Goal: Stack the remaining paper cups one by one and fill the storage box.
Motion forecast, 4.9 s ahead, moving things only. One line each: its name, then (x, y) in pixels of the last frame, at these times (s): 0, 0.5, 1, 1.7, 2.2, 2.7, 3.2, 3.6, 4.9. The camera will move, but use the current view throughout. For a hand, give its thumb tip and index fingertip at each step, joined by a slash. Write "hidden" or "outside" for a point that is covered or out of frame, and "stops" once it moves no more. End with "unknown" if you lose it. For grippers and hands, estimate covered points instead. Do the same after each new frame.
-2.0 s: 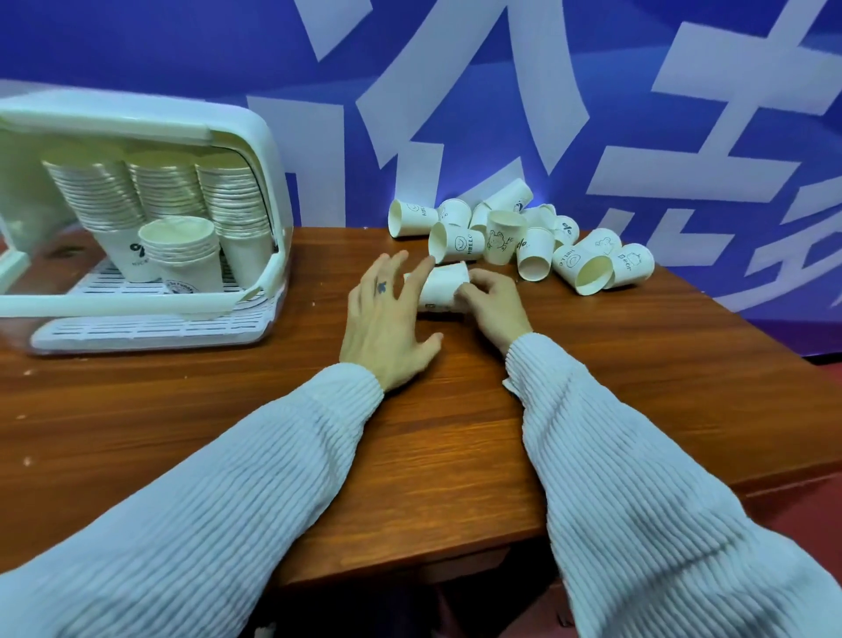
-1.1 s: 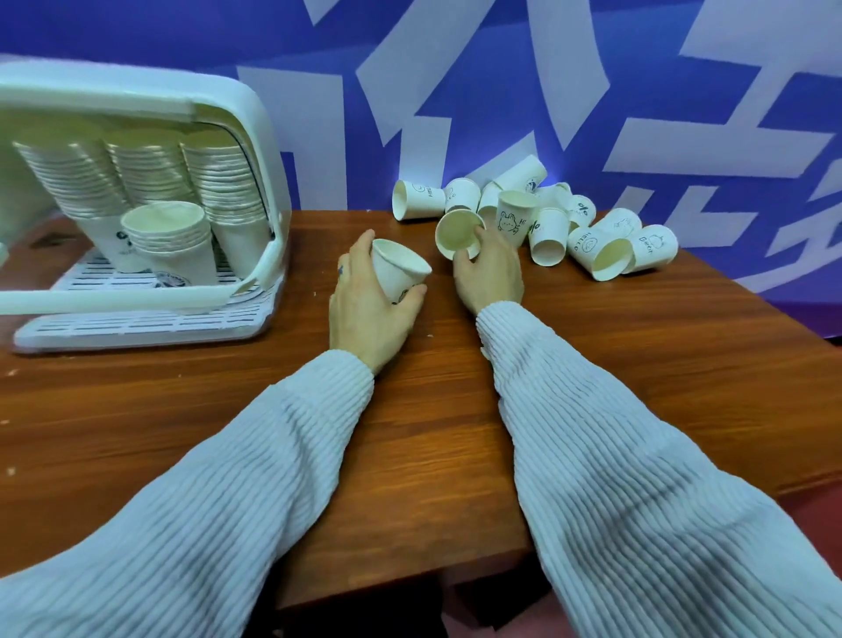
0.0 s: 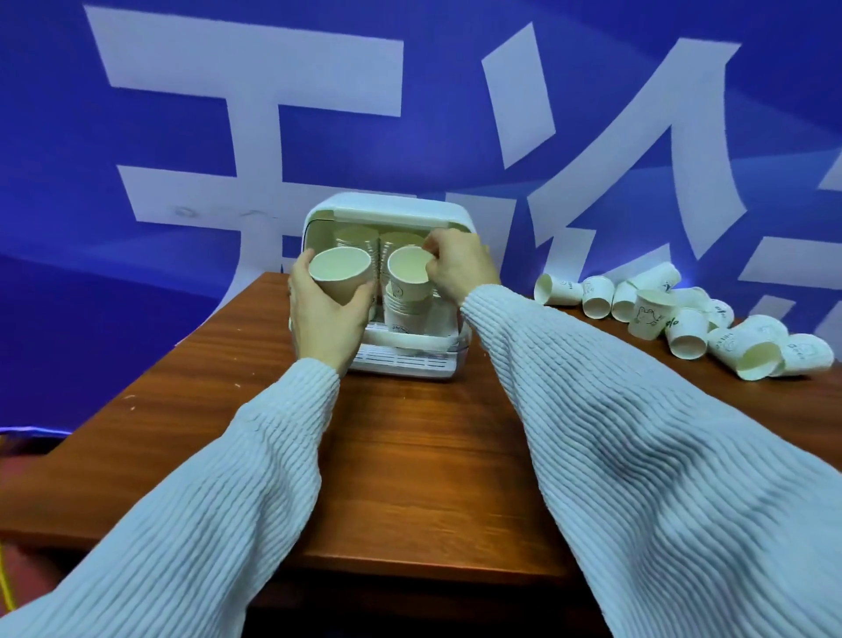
white paper cup: (341, 274) (390, 240) (396, 288) (383, 281) (383, 281) (383, 281) (383, 281) (383, 281) hidden
white paper cup with smiley and lettering: (410, 272) (409, 298) hidden hidden hidden hidden hidden hidden hidden
white paper cup with round drawing: (745, 353) (745, 353) (745, 353) (745, 353) (732, 353) (720, 353) (628, 372) (623, 366) (320, 270)
white paper cup with black mark: (687, 332) (687, 332) (687, 332) (687, 332) (687, 332) (687, 332) (692, 320) (684, 334) (381, 250)
left hand: (371, 282)/(313, 250) (410, 254)/(369, 216) (407, 311)/(379, 277) (547, 321)/(547, 297) unknown
right hand: (442, 262)/(427, 252) (432, 285)/(412, 276) (435, 289)/(430, 273) (550, 322)/(539, 312) unknown

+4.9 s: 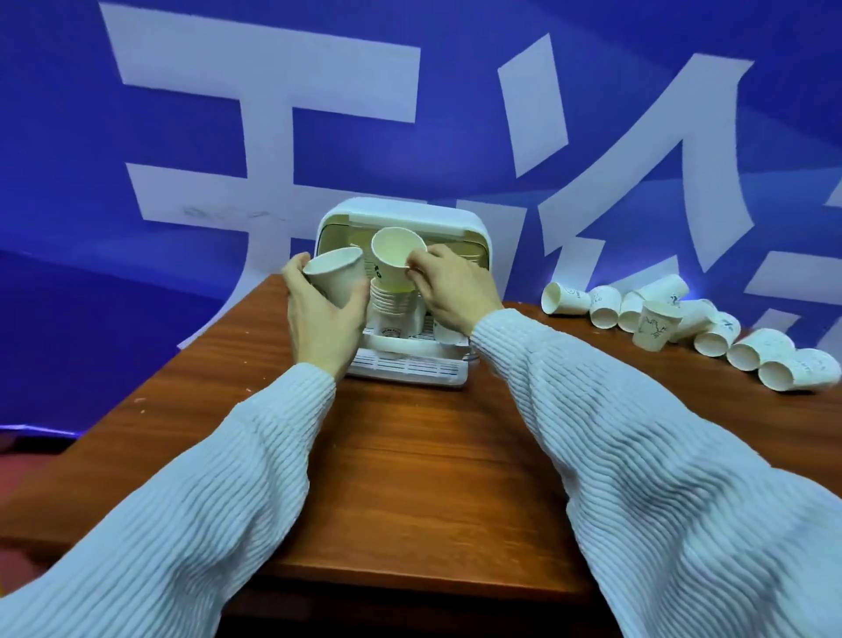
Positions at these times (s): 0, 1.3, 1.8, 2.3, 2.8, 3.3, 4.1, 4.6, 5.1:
white paper cup with round drawing: (337, 275) (396, 281) (396, 281) (396, 281) (396, 281) (396, 281) hidden hidden hidden
white paper cup with smiley: (564, 300) (564, 300) (564, 300) (554, 299) (566, 349) (558, 337) (350, 232) (342, 239) (381, 246)
white paper cup with animal drawing: (655, 326) (655, 326) (655, 326) (655, 326) (643, 321) (609, 336) (414, 239) (399, 261) hidden
left hand: (365, 281)/(309, 257) (514, 316)/(512, 291) (569, 352)/(568, 325) (569, 355)/(562, 312) (583, 358)/(561, 296) (594, 341)/(548, 287) (388, 223)/(320, 192) (380, 228)/(312, 199) (411, 240)/(371, 221)
right hand: (409, 267)/(413, 267) (504, 296)/(505, 265) (556, 322)/(556, 303) (577, 309)/(571, 300) (638, 333)/(653, 304) (631, 323)/(633, 306) (443, 246)/(431, 229) (417, 271)/(404, 261) (393, 305)/(398, 290)

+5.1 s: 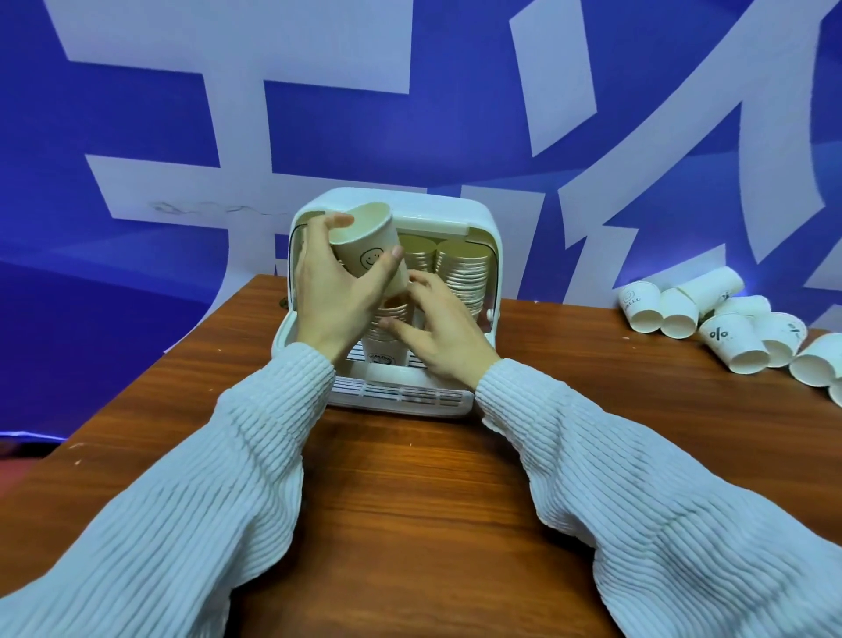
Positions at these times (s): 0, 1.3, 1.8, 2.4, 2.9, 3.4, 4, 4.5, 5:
white paper cup with smiley: (368, 246) (378, 284) (378, 284) (378, 284) (378, 284) (378, 284) (378, 284) hidden hidden
white paper cup with percent sign: (734, 342) (734, 342) (743, 334) (704, 363) (755, 387) (756, 388) (548, 269) (455, 249) (366, 229)
white paper cup with deer print: outside outside outside outside outside outside (619, 234) hidden hidden
left hand: (398, 244)/(348, 221) (628, 322)/(625, 298) (694, 399)/(691, 366) (733, 354)/(652, 334) (786, 392)/(704, 336) (788, 392)/(710, 334) (585, 274)/(496, 215) unknown
right hand: (381, 323)/(388, 302) (592, 335)/(588, 299) (728, 352)/(764, 332) (729, 383)/(732, 381) outside outside (667, 233)/(666, 230) unknown

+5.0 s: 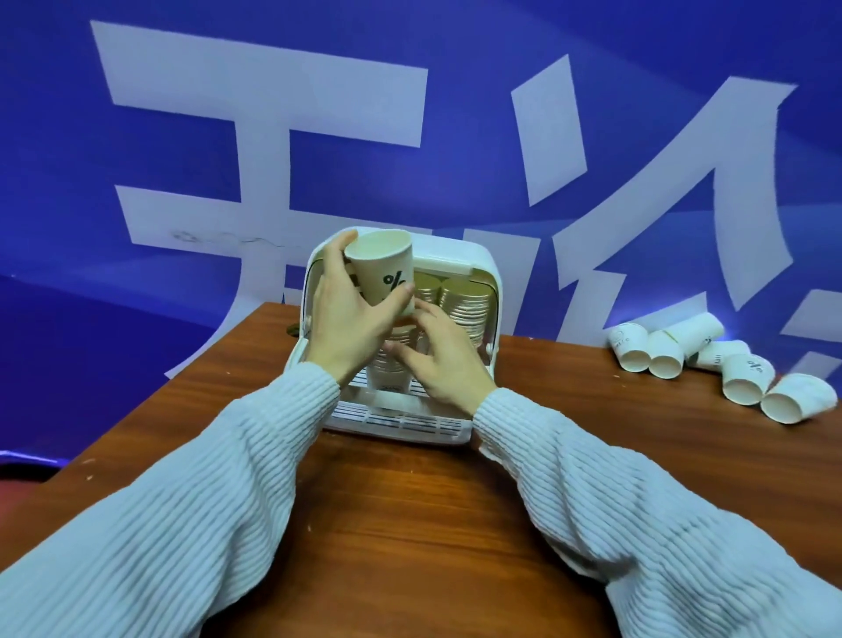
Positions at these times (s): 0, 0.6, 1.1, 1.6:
white paper cup with percent sign: (382, 267) (399, 317) stops
left hand: (410, 284)/(356, 235) (420, 336)/(386, 291) unknown
right hand: (385, 345)/(390, 318) (400, 363)/(424, 280) unknown

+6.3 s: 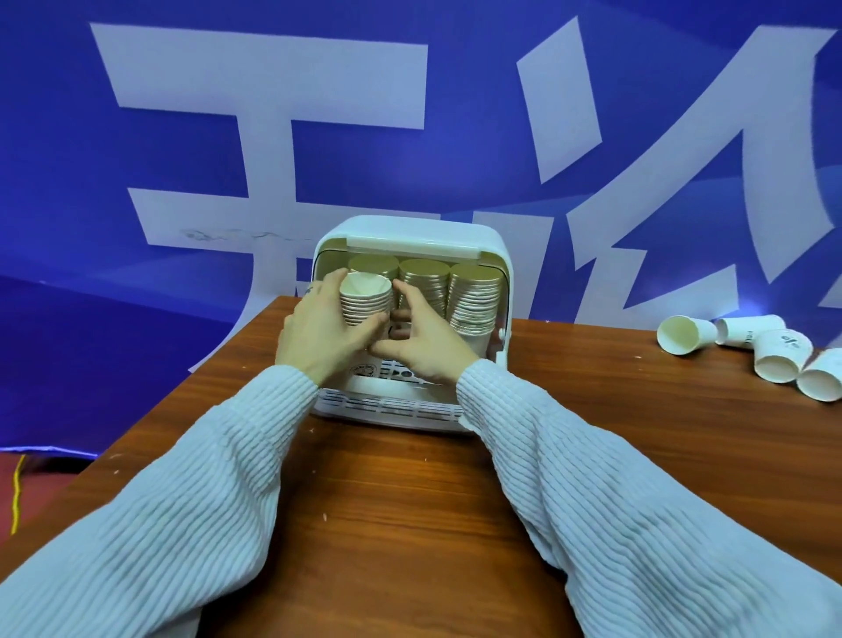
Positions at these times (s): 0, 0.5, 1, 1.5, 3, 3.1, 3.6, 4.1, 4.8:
white paper cup with line drawing: (824, 375) (824, 375) (824, 375) (824, 375) outside (840, 367) (680, 333) (638, 320) (413, 341)
white paper cup with small print: (685, 334) (685, 334) (685, 334) (685, 334) (653, 381) (655, 378) (626, 367) (592, 348) (357, 324)
left hand: (383, 313)/(343, 265) (480, 320)/(474, 293) (637, 366)/(625, 345) (728, 399)/(708, 361) (721, 393)/(665, 327) (727, 393)/(663, 327) (684, 389)/(638, 329) (645, 390)/(599, 308) (380, 339)/(323, 291)
right hand: (360, 353)/(388, 279) (461, 341)/(447, 317) (593, 383)/(587, 369) (723, 376)/(721, 357) outside outside (720, 348)/(711, 346) (683, 339)/(672, 338) (416, 351)/(408, 344)

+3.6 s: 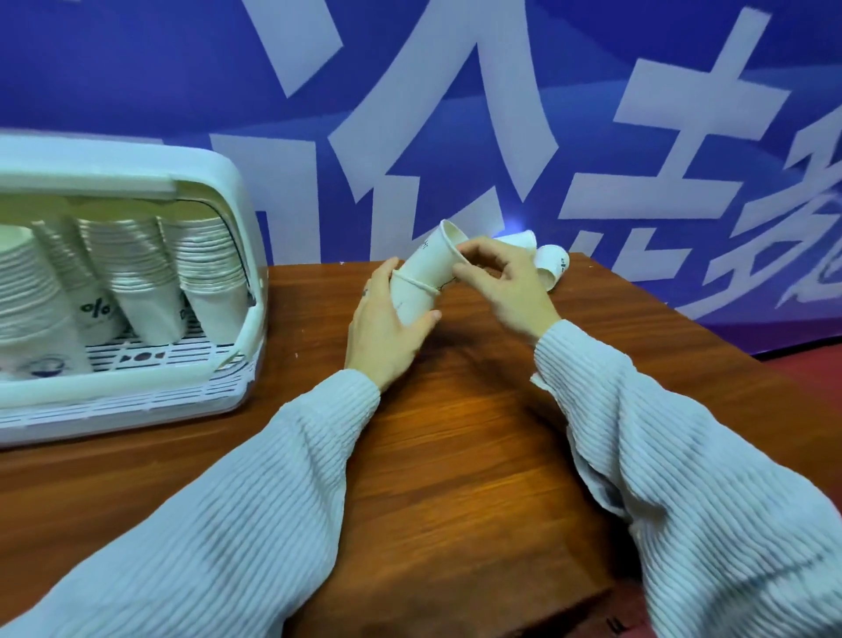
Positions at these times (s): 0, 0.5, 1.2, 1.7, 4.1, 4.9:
white paper cup with line drawing: (435, 257) (376, 248) (128, 315) hidden hidden hidden
white paper cup with percent sign: (550, 264) (550, 264) (550, 264) (550, 264) (479, 266) (462, 299)
white paper cup with small print: (412, 297) (368, 285) (16, 306) (146, 230) hidden hidden
left hand: (438, 310)/(395, 258) (386, 321)/(331, 239) outside (122, 267)/(45, 197) (473, 255)/(432, 252) (481, 281)/(426, 246)
right hand: (458, 266)/(450, 265) (400, 262)/(393, 262) (109, 329)/(105, 320) (166, 292)/(158, 276) (494, 279)/(502, 262) (512, 246)/(543, 234)

